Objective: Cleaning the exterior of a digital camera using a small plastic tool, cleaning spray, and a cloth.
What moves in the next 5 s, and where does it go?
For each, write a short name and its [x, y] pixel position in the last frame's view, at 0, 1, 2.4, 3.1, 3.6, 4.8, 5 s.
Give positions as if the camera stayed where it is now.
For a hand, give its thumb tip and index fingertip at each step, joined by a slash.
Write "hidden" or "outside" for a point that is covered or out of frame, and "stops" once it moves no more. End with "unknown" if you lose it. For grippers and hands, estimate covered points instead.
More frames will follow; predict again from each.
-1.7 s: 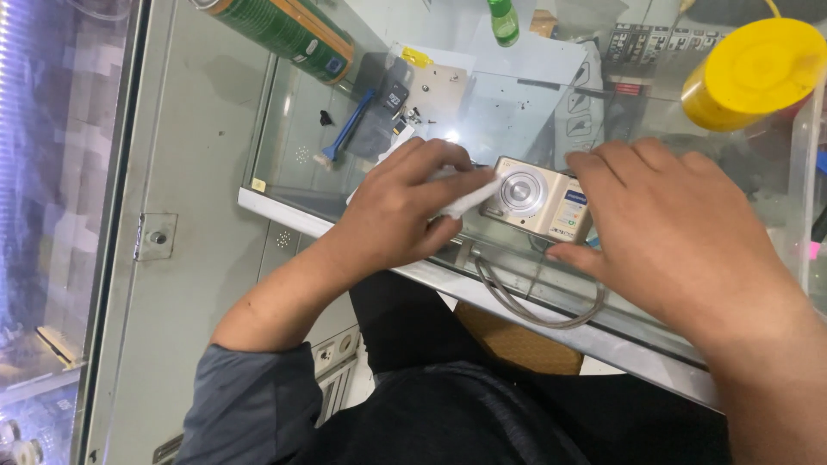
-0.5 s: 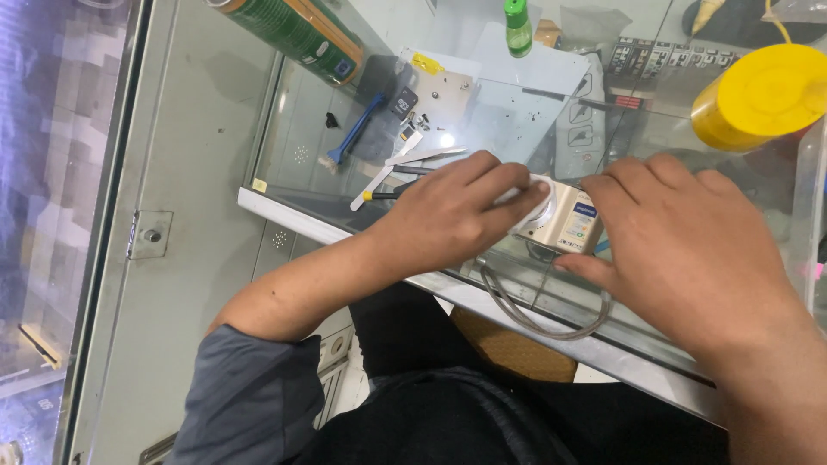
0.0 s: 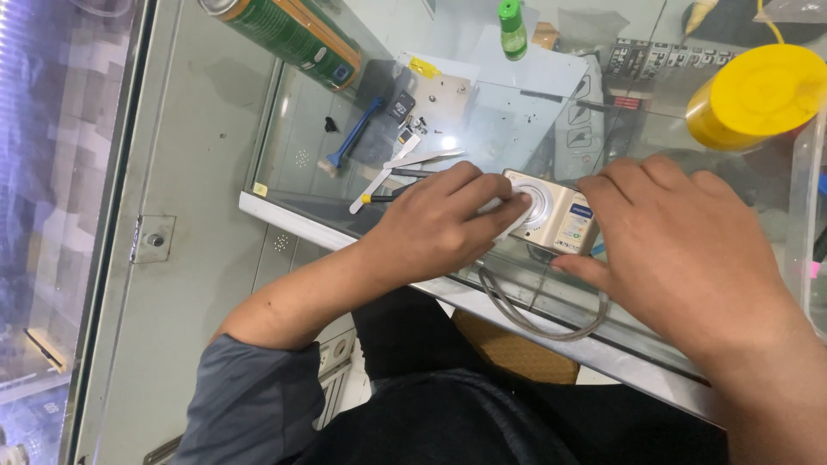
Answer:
silver compact digital camera with wrist strap: [545, 212] [546, 213] [547, 215] [552, 216] [562, 219] [543, 208] [543, 205]
white cleaning cloth: [510, 212] [521, 209] [523, 203] [546, 242] [553, 201] [471, 147] [476, 152]
left hand: [495, 204]/[524, 200] [515, 205]/[531, 200] [515, 197]/[534, 188] [542, 233]/[567, 229] [574, 222]/[583, 216] [446, 160]/[490, 133] [455, 165]/[492, 135]
right hand: [562, 265]/[598, 194] [564, 267]/[599, 199] [563, 266]/[598, 201] [573, 273]/[593, 187] [562, 273]/[589, 147] [552, 274]/[600, 179] [561, 263]/[596, 181]

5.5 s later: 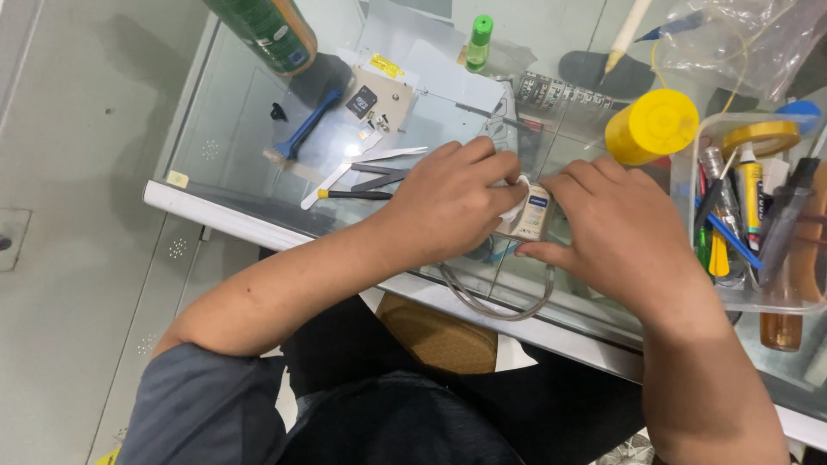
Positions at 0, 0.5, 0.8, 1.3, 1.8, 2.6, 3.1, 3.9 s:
white cleaning cloth: [514, 205] [498, 214] [501, 216] [502, 236] [489, 232] [457, 219] [454, 202] [442, 205]
left hand: [499, 198]/[516, 187] [496, 225]/[506, 219] [497, 227]/[507, 220] [493, 239]/[503, 230] [479, 234]/[498, 224] [458, 218]/[484, 214] [442, 201]/[474, 200] [420, 217]/[459, 207]

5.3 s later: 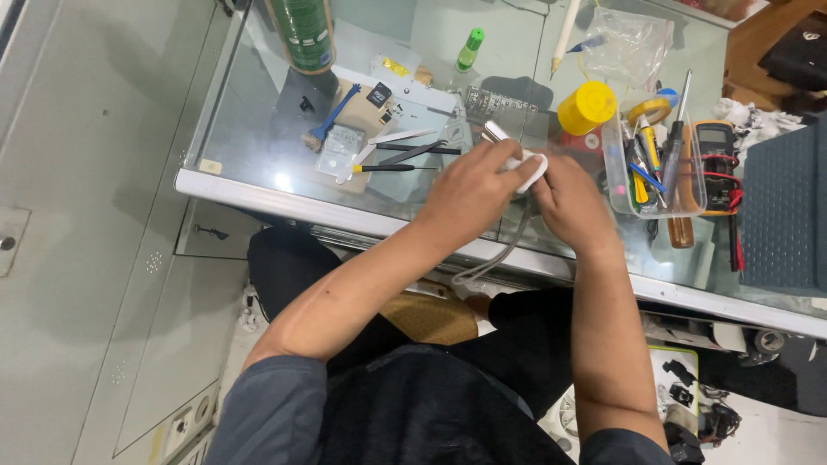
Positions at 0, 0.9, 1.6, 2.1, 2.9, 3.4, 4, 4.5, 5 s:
silver compact digital camera with wrist strap: [510, 149] [522, 144] [513, 141] [511, 139] [517, 145] [513, 145] [528, 142] stops
white cleaning cloth: [530, 171] [511, 125] [537, 166] [503, 111] [508, 126] [507, 129] [456, 134] [444, 143] [495, 148]
left hand: [505, 174]/[531, 161] [495, 135]/[515, 118] [524, 168]/[539, 165] [486, 111]/[505, 103] [498, 147]/[507, 125] [496, 143]/[503, 123] [450, 153]/[462, 121] [436, 151]/[448, 125] [490, 152]/[492, 147]
right hand: [524, 170]/[519, 164] [513, 172]/[531, 125] [519, 176]/[525, 136] [514, 174]/[528, 132] [514, 176]/[523, 133] [515, 176]/[524, 136] [540, 176]/[548, 132] [558, 157]/[562, 117] [558, 142]/[549, 136]

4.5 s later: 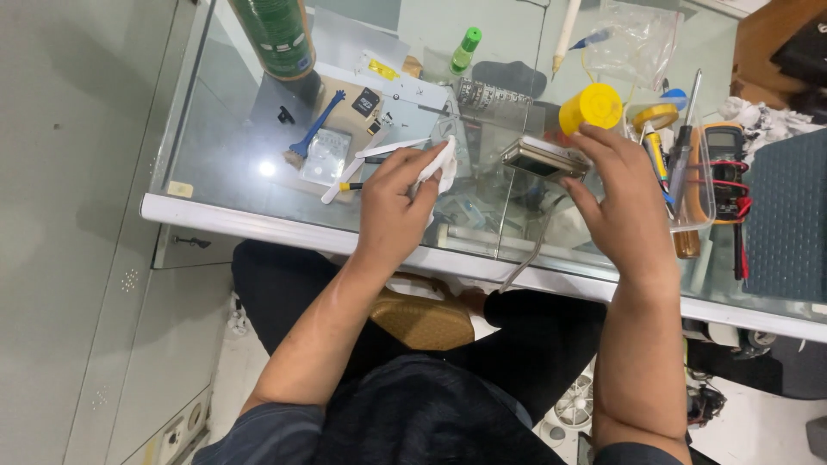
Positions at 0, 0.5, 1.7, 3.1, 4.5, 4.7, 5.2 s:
silver compact digital camera with wrist strap: [545, 158] [538, 159] [560, 160] [557, 160] [528, 158] [531, 160] [541, 164]
white cleaning cloth: [442, 165] [495, 164] [549, 143] [564, 154] [527, 116] [533, 120] [551, 124]
left hand: [433, 175]/[446, 147] [491, 169]/[492, 162] [525, 147]/[544, 142] [538, 164]/[573, 150] [523, 130]/[542, 114] [527, 131]/[549, 115] [547, 131]/[569, 122]
right hand: [565, 177]/[571, 135] [565, 160]/[555, 155] [583, 189]/[603, 146] [607, 218]/[610, 191] [540, 206]/[560, 117] [543, 203]/[565, 118] [544, 205]/[566, 134]

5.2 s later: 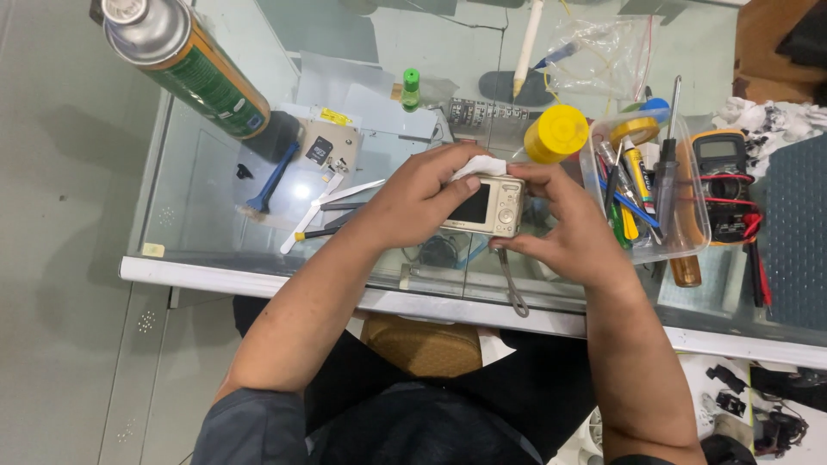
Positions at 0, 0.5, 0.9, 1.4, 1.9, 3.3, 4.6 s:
silver compact digital camera with wrist strap: [482, 204] [516, 204] [544, 189] [506, 204] [513, 208] [525, 193] [610, 170]
white cleaning cloth: [479, 167] [458, 136] [461, 156] [541, 227] [533, 248] [517, 226] [445, 147]
left hand: [475, 175]/[500, 162] [440, 141]/[469, 124] [456, 164]/[481, 142] [532, 230]/[545, 223] [526, 240]/[546, 235] [517, 224]/[537, 219] [432, 167]/[452, 149]
right hand: [497, 244]/[511, 169] [510, 248]/[561, 175] [530, 238]/[599, 168] [511, 245]/[547, 177] [515, 245]/[550, 182] [514, 234]/[562, 181] [585, 222]/[684, 168]

